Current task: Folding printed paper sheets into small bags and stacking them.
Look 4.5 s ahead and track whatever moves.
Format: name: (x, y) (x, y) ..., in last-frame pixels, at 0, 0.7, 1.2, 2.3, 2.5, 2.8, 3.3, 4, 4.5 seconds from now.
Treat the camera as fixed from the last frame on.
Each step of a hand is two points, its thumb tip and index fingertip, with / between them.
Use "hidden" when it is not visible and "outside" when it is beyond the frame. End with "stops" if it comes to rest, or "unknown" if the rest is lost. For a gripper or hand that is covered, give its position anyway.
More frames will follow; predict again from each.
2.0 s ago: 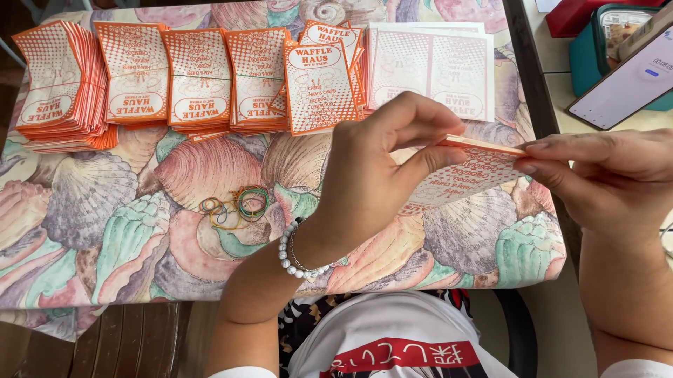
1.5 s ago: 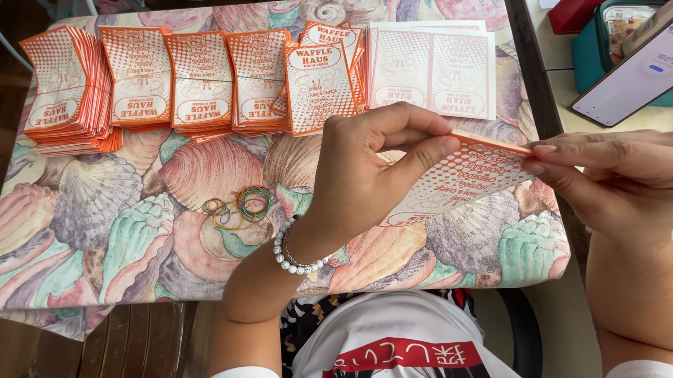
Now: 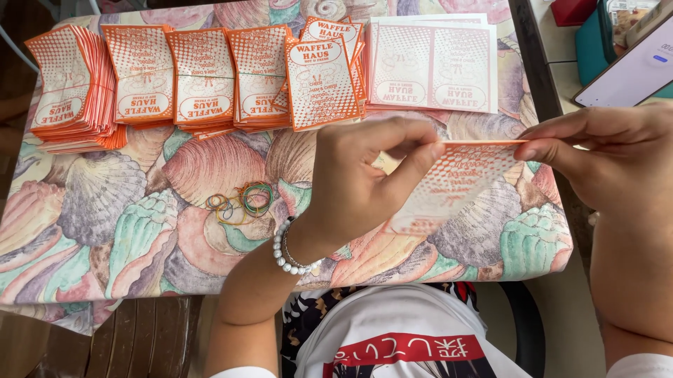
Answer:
folded orange-and-white paper bag: (456, 183) (419, 183) (404, 183) (408, 179) (408, 180) (397, 195) (406, 180) (403, 181) (391, 189)
left hand: (437, 144)/(436, 153) (372, 198)/(371, 200) (363, 205)/(365, 192) (370, 213)/(372, 175) (369, 213)/(372, 175) (368, 214)/(372, 177) stops
right hand: (511, 145)/(525, 138) (397, 220)/(398, 215) (399, 216)/(398, 215) (422, 210)/(408, 211) (408, 212)/(397, 202) (386, 179)/(381, 164) (436, 170)/(437, 150) (441, 206)/(416, 209) (396, 178)/(375, 162)

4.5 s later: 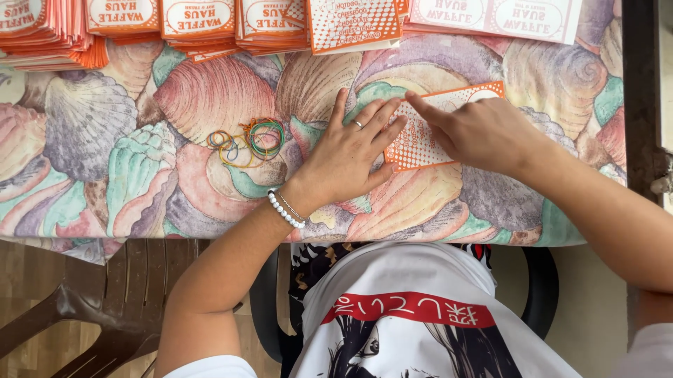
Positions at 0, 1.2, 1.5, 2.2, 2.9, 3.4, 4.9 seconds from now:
folded orange-and-white paper bag: (429, 136) outside outside stops
unfolded white printed paper sheets: (494, 13) (494, 13) outside outside outside outside (497, 108)
left hand: (395, 166)/(406, 119) outside outside (489, 24)/(490, 31) (480, 37)/(489, 2) (519, 2)/(484, 36) (437, 106)/(436, 96)
right hand: (438, 123)/(414, 101) (499, 27)/(494, 13) (501, 21)/(508, 23) (533, 15)/(538, 15) (528, 13)/outside (510, 31)/(524, 16) (558, 158)/(658, 60)

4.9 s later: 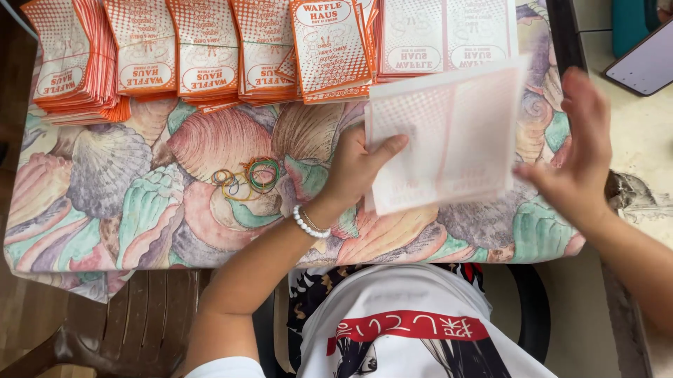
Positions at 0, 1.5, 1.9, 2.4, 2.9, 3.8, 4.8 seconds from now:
unfolded white printed paper sheets: (446, 136) (436, 109) (433, 102) (436, 103) (433, 108) (426, 107) (426, 114)
left hand: (405, 138)/(405, 131) (357, 108)/(354, 98) (357, 105)/(354, 104) (359, 107)/(359, 88) (356, 110)/(354, 98) (349, 113)/(347, 95) (348, 113)/(347, 97)
right hand: (510, 176)/(566, 95) (482, 111)/(504, 107) (481, 107)/(501, 102) (477, 111)/(494, 105) (477, 115)/(493, 115) (470, 118)/(484, 118) (475, 116)/(493, 114)

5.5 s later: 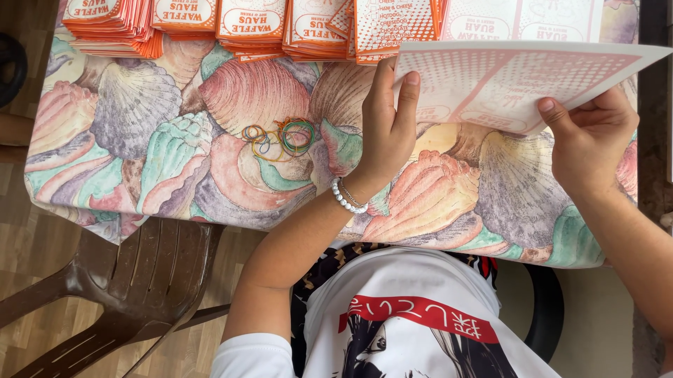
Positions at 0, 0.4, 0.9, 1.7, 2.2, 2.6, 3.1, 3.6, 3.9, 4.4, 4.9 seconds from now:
unfolded white printed paper sheets: (494, 84) (493, 86) (492, 80) (486, 82) (463, 179) (452, 177) (455, 175) (449, 182) stops
left hand: (411, 76)/(414, 57) (408, 74)/(412, 67) (412, 77)/(412, 61) (412, 79)/(412, 61) (400, 119)/(404, 94) (386, 123)/(392, 118) (390, 123)/(389, 128) (392, 131)/(400, 124) (395, 128)/(389, 132) (398, 124)/(390, 129) (393, 123)/(384, 132)
right hand: (540, 99)/(564, 94) (545, 97)/(565, 96) (539, 99)/(559, 96) (535, 30)/(538, 31) (481, 111)/(478, 111) (458, 119)/(453, 113) (495, 118)/(464, 114) (484, 139)/(458, 130) (478, 143)/(458, 133) (474, 142)/(436, 127) (469, 141)/(428, 126)

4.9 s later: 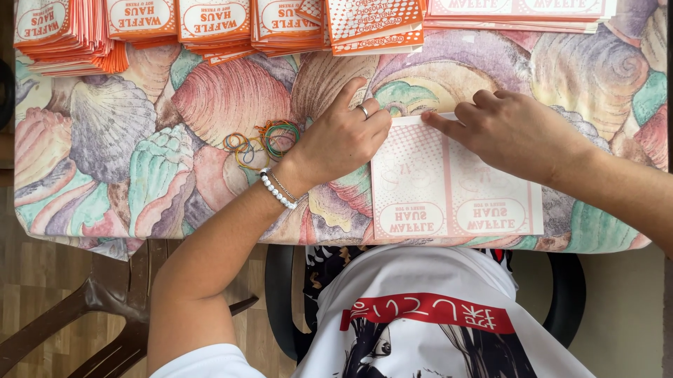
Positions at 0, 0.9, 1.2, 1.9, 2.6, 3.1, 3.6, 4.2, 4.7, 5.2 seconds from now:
unfolded white printed paper sheets: (452, 175) (452, 175) (452, 175) (453, 174) (454, 172) (454, 171) (453, 173) (452, 171) (462, 174) (472, 181)
left hand: (385, 120)/(377, 129) (403, 145)/(419, 110) (397, 147)/(415, 111) (405, 146)/(428, 112) (424, 136)/(445, 109) (423, 141)/(446, 110) (419, 143)/(442, 112) (426, 133)/(440, 114) (433, 105)/(446, 98) (446, 126)/(456, 111)
right hand: (474, 127)/(426, 115) (475, 124)/(439, 113) (482, 123)/(454, 110) (510, 119)/(497, 114) (509, 120)/(482, 106) (526, 112)/(526, 115) (531, 114)/(513, 110) (562, 108)/(550, 115) (575, 122)/(570, 88) (563, 121)/(571, 81)

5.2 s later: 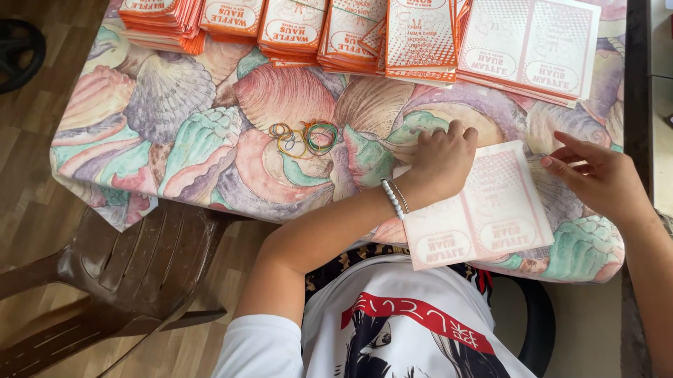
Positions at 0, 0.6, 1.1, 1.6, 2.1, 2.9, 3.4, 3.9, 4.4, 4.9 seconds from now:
unfolded white printed paper sheets: (471, 205) (511, 141) (489, 147) (480, 124) (488, 135) (492, 136) (472, 179) (461, 211) (450, 202) (450, 204)
left hand: (455, 156)/(465, 145) (472, 143)/(473, 117) (429, 155)/(409, 180) (414, 146)/(406, 126) (405, 133)/(418, 140) (411, 133)/(412, 151) (413, 153)/(402, 180) (424, 175)/(412, 196) (404, 166)/(403, 143) (405, 168)/(399, 142)
right hand: (548, 165)/(555, 137) (559, 121)/(562, 90) (511, 101)/(507, 90) (506, 149)/(531, 102) (511, 142)/(562, 93) (504, 148)/(550, 105) (515, 142)/(594, 101) (432, 136)/(435, 135) (412, 135)/(410, 127) (413, 147)/(418, 150)

